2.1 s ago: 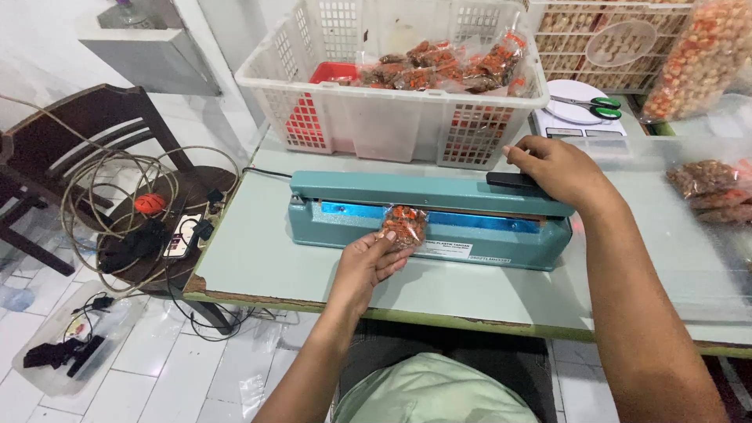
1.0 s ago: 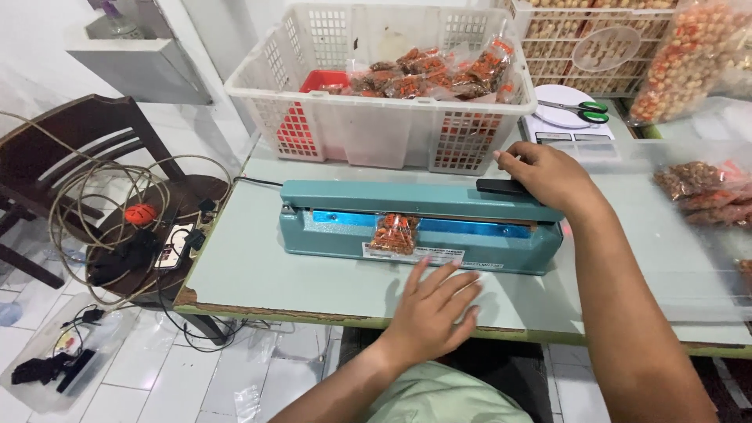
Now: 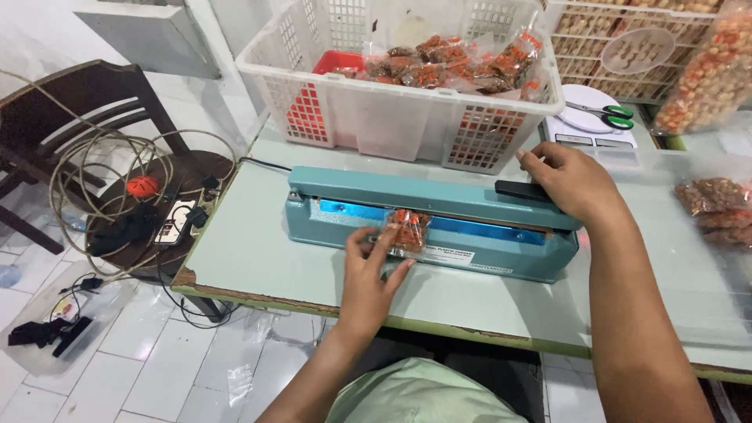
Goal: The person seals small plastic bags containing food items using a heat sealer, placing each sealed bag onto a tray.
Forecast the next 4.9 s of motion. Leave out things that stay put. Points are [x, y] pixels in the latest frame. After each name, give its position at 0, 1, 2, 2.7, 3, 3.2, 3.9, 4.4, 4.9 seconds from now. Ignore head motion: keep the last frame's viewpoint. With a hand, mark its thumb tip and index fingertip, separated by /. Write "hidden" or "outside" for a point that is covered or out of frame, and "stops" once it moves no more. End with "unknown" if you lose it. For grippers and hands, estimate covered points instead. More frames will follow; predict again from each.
left hand: [410, 264]/[398, 228] [410, 257]/[402, 231] [560, 252]/[545, 190] [549, 256]/[544, 196] stops
right hand: [522, 152]/[524, 172] [523, 151]/[525, 169] [522, 152]/[525, 162] [507, 157]/[515, 169] [510, 156]/[516, 170] stops

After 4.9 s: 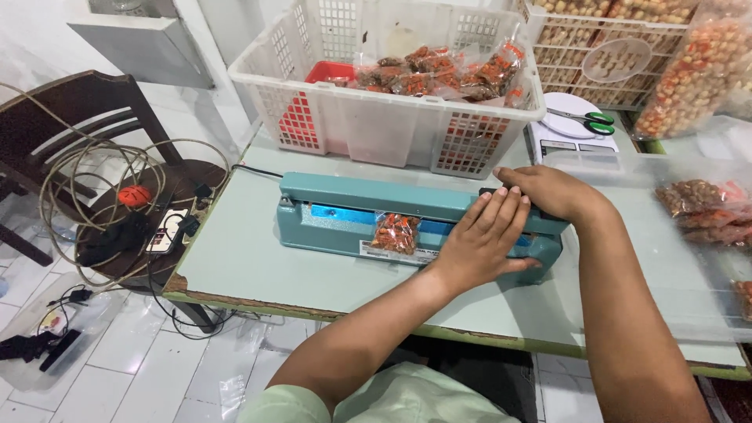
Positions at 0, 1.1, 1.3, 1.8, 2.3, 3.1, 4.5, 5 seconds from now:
teal heat sealer with hinged arm: [421, 200] [420, 200] [422, 201] [419, 201] [421, 195] [441, 169] stops
small clear snack bag with orange print: [396, 233] [396, 233] [396, 233] [394, 229] [397, 230] [391, 223] [453, 266] [443, 277]
left hand: [538, 259]/[531, 202] [539, 261]/[531, 202] [539, 261]/[531, 202] [452, 273]/[449, 246] [401, 250]/[411, 242] [386, 244]/[396, 231] [438, 270]/[423, 238] [437, 255]/[439, 257]
right hand: [499, 164]/[500, 185] [497, 161]/[501, 182] [498, 162]/[501, 182] [492, 162]/[504, 177] [509, 142]/[519, 149] [492, 230]/[489, 233] [479, 267]/[470, 253] [454, 264]/[448, 260]

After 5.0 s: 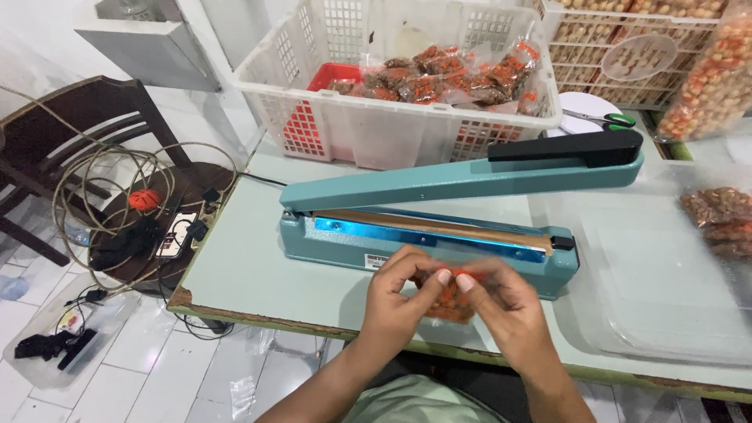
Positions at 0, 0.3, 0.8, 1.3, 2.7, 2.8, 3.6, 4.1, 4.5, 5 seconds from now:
small clear snack bag with orange print: [452, 293] [451, 297] [451, 298] [449, 296] [462, 298] [462, 297] [508, 271] outside [496, 15] hidden
left hand: [445, 274]/[447, 275] [445, 279]/[449, 279] [427, 269]/[437, 284] [441, 282]/[443, 279] [449, 295]/[465, 289] [449, 295]/[465, 292] [433, 288]/[442, 261] [441, 305]/[450, 301] [446, 310]/[451, 307] [448, 303]/[453, 300]
right hand: [464, 282]/[457, 277] [461, 287]/[458, 286] [487, 281]/[473, 286] [469, 304]/[460, 280] [470, 297]/[445, 278] [471, 297]/[447, 275] [496, 293]/[492, 253] [731, 40]/outside [569, 7]/outside [649, 123]/[657, 94]

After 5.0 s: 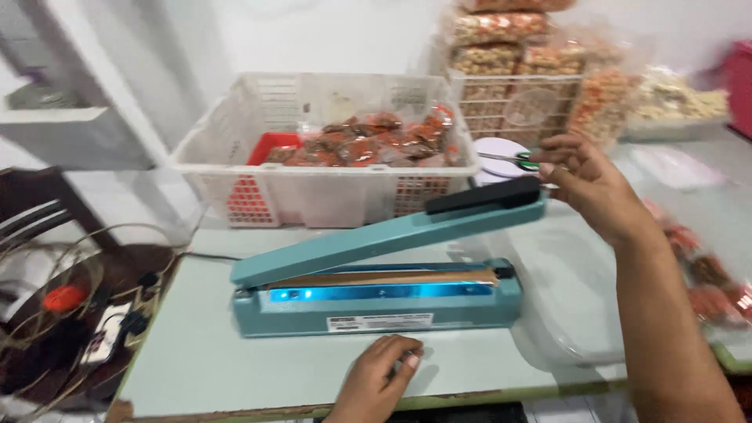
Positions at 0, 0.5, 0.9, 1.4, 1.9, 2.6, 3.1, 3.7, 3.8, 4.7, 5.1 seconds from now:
small clear bag of brown nuts: [616, 219] [616, 219] [622, 219] [627, 212] [615, 233] [411, 351] [409, 336] [399, 360] [396, 358] [409, 339] [406, 339]
left hand: [417, 354]/[421, 350] [421, 357]/[423, 352] [418, 356]/[419, 351] [425, 351]/[426, 352] [423, 358]/[425, 354] [412, 365]/[416, 356] [405, 362]/[411, 349] [383, 346]/[391, 348] [381, 344]/[387, 341] [402, 357]/[392, 349] [406, 358]/[388, 358]
right hand: [546, 168]/[547, 145] [687, 201]/[687, 197] [626, 214]/[649, 209] [638, 215]/[642, 204] [630, 250]/[623, 235] [436, 355]/[431, 317] [422, 346]/[410, 330] [416, 349]/[408, 338] [404, 363]/[392, 341] [407, 367]/[399, 345] [414, 364]/[402, 364]

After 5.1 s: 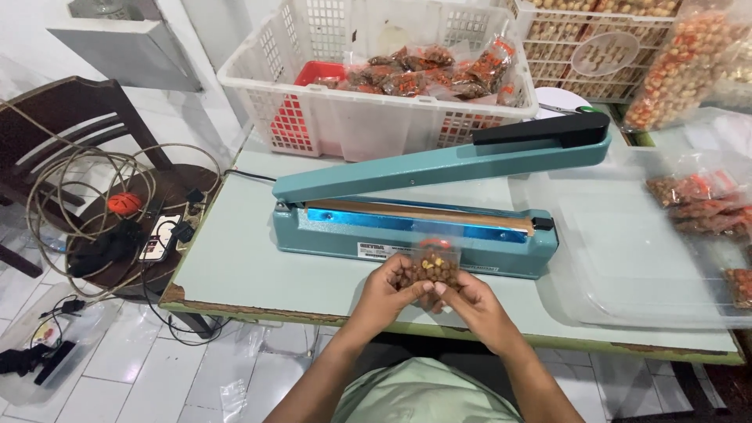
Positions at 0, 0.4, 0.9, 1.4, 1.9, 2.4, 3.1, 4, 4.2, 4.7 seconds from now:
small clear bag of brown nuts: [432, 266] [438, 276] [441, 277] [437, 273] [442, 273] [437, 266] [433, 262] [402, 237] [402, 231] [394, 230]
left hand: [430, 283]/[412, 281] [433, 288]/[423, 284] [431, 279]/[427, 283] [430, 277]/[427, 277] [432, 288]/[431, 270] [425, 275]/[424, 264] [419, 269]/[420, 260] [391, 247]/[392, 247] [387, 248]/[390, 248] [377, 248]/[383, 248]
right hand: [438, 287]/[425, 287] [442, 288]/[436, 255] [439, 292]/[429, 260] [441, 280]/[426, 271] [449, 276]/[438, 260] [443, 284]/[437, 257] [451, 268]/[435, 256] [398, 209]/[390, 205] [399, 199]/[386, 198] [417, 200]/[410, 197]

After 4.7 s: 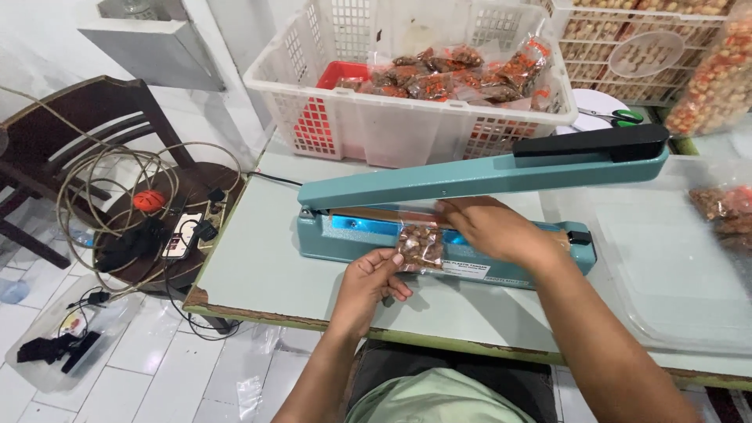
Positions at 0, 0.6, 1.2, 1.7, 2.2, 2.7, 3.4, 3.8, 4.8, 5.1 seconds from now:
teal heat sealer with hinged arm: [476, 176] [470, 178] [449, 209] [448, 208] [447, 209] [446, 208] [444, 208] [440, 207] [433, 210] [434, 211]
left hand: [400, 260]/[405, 259] [395, 252]/[400, 253] [394, 251]/[401, 251] [400, 255]/[402, 255] [399, 254]/[402, 254] [382, 255]/[384, 257] [506, 314]/[511, 297] [562, 259]/[550, 200] [552, 249]/[549, 208] [553, 250]/[547, 210]
right hand: [445, 215]/[436, 209] [571, 49]/[556, 55] [534, 149]/[535, 157] [537, 148]/[535, 154] [539, 152]/[538, 159] [535, 156]/[534, 166] [532, 156]/[533, 165] [537, 159]/[532, 160] [525, 162]/[530, 174] [515, 166]/[525, 183]

